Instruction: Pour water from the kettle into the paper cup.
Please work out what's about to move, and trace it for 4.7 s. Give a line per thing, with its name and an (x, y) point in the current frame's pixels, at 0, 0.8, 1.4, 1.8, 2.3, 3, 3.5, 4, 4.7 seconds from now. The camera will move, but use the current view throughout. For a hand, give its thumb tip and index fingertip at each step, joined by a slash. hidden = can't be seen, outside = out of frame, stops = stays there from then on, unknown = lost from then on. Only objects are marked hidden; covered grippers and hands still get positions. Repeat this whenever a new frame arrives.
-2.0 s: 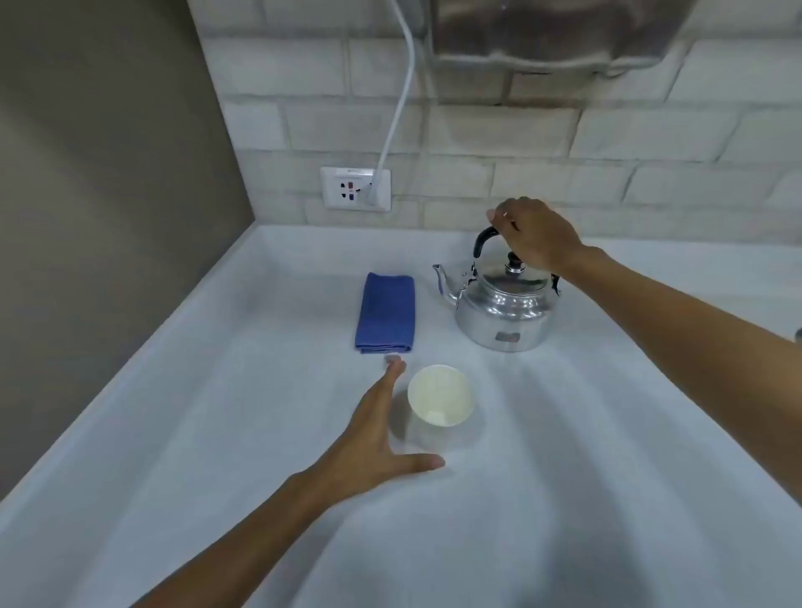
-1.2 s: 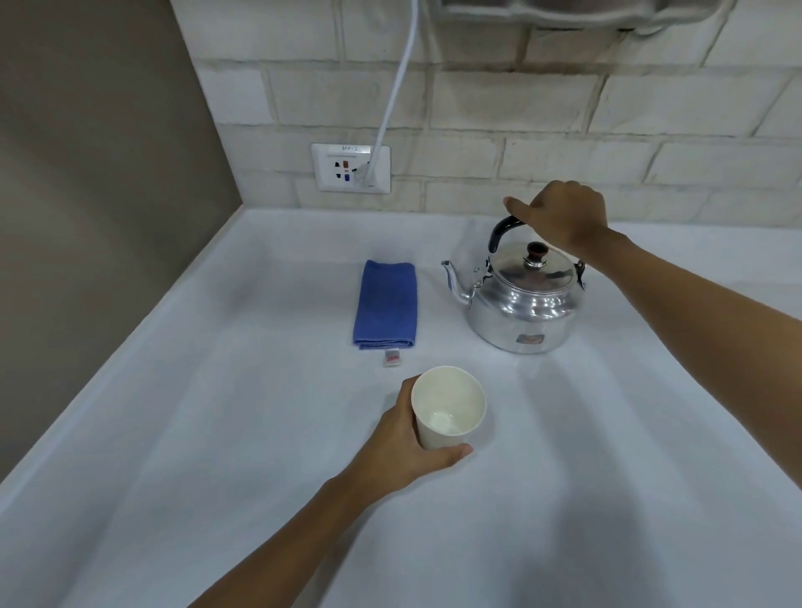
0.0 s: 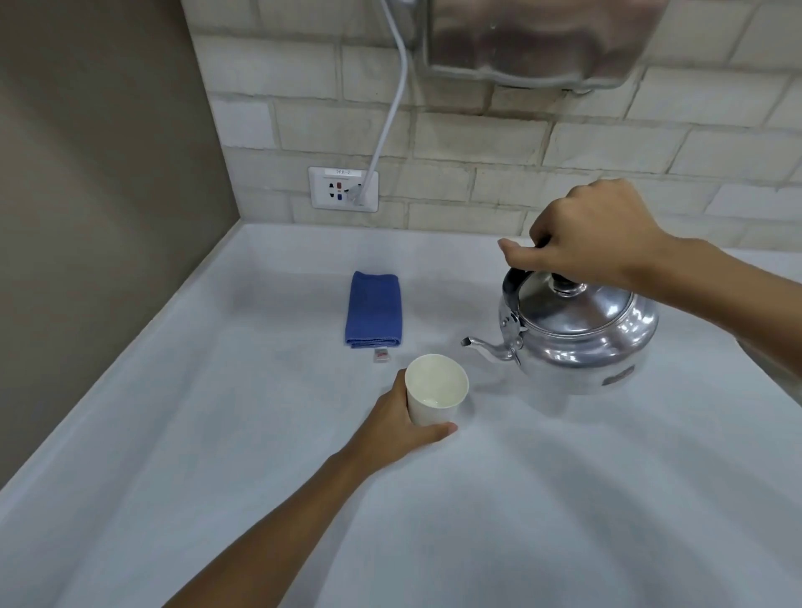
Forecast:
silver metal kettle: (580, 333) (576, 325) (580, 323) (584, 322) (589, 322) (598, 323) stops
right hand: (504, 241)/(567, 252) (487, 241)/(559, 244) (490, 239)/(562, 241) (493, 239)/(565, 242) (496, 239)/(571, 238) (503, 237)/(580, 236) stops

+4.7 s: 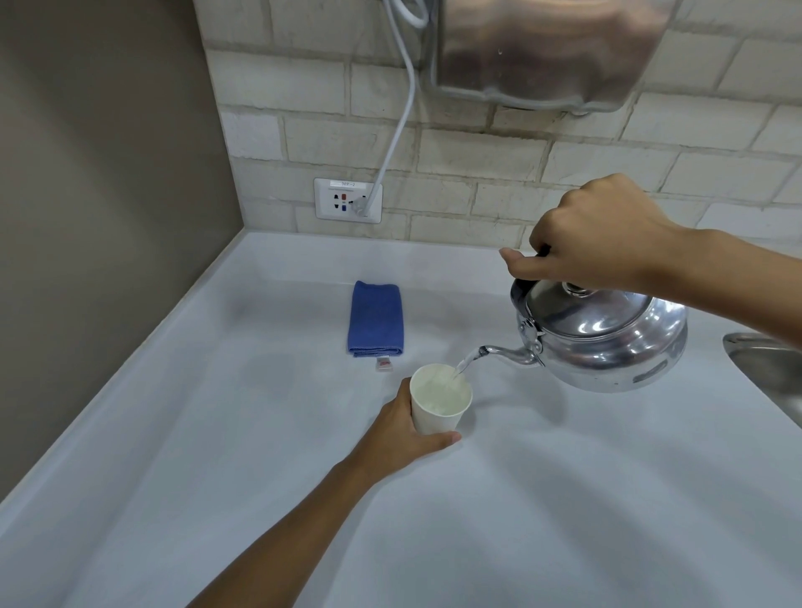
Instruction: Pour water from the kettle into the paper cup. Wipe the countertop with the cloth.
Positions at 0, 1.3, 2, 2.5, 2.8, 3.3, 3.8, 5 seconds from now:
silver metal kettle: (603, 333) (589, 343) (558, 357) (501, 315) (489, 310) stops
folded blue cloth: (376, 318) (376, 318) (376, 318) (376, 318) (376, 318) (376, 318) (376, 318) (399, 378)
left hand: (462, 433)/(434, 375) (463, 434)/(433, 378) (464, 433)/(433, 379) (464, 435)/(436, 378) (462, 436)/(435, 377) (464, 436)/(436, 378) (358, 413)/(347, 359) (419, 380)/(433, 349)
right hand: (510, 246)/(585, 247) (496, 262)/(568, 261) (511, 255)/(566, 281) (494, 225)/(521, 246) (483, 226)/(507, 244) (482, 225)/(497, 240) (484, 392)/(503, 366) (480, 391)/(498, 362)

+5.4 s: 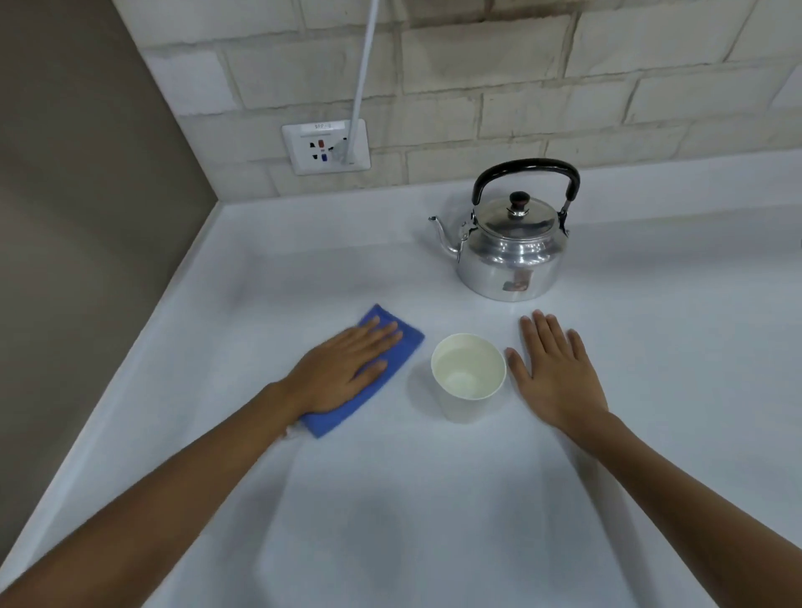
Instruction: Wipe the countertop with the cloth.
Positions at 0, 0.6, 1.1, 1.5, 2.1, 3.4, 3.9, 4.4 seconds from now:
folded blue cloth: (357, 370) (357, 513) (403, 558) (416, 550) (474, 564) (598, 420) (548, 386) (565, 450)
left hand: (384, 361)/(397, 324) (384, 488)/(377, 429) (433, 523)/(412, 459) (444, 495)/(412, 441) (383, 414)/(366, 376) (382, 413)/(365, 374) (389, 417)/(371, 384) (384, 415)/(367, 375)
right hand: (512, 351)/(528, 315) (513, 353)/(529, 318) (514, 353)/(530, 318) (513, 352)/(530, 318) (481, 485)/(466, 455) (563, 391)/(558, 348) (508, 379)/(486, 345) (528, 437)/(508, 389)

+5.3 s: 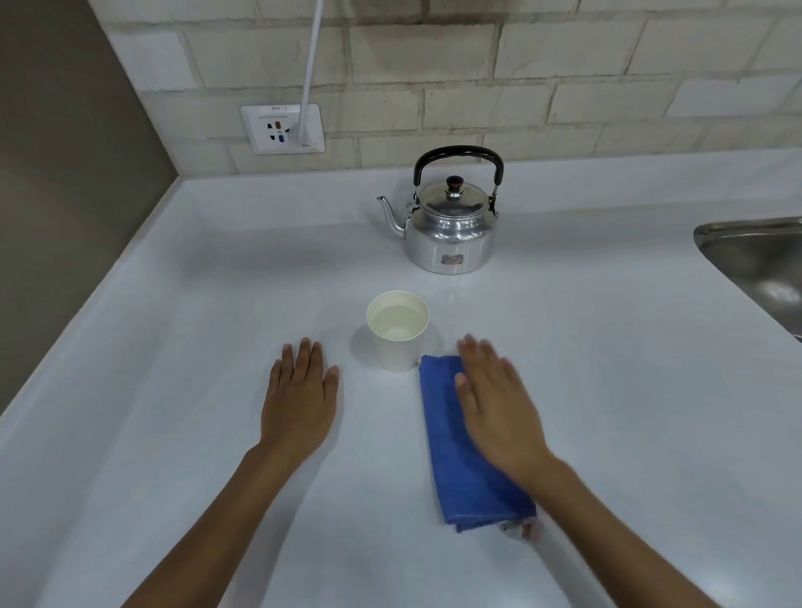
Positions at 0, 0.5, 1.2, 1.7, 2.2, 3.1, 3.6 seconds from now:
folded blue cloth: (471, 440) (475, 436) (346, 480) (343, 455) (314, 349) (343, 302) (341, 262)
left hand: (329, 367)/(313, 338) (500, 392)/(474, 347) (379, 449)/(368, 408) (359, 413)/(344, 385) (330, 318)/(311, 291) (365, 285)/(367, 257) (358, 244)/(352, 223)
right hand: (461, 374)/(462, 337) (485, 316)/(484, 291) stops

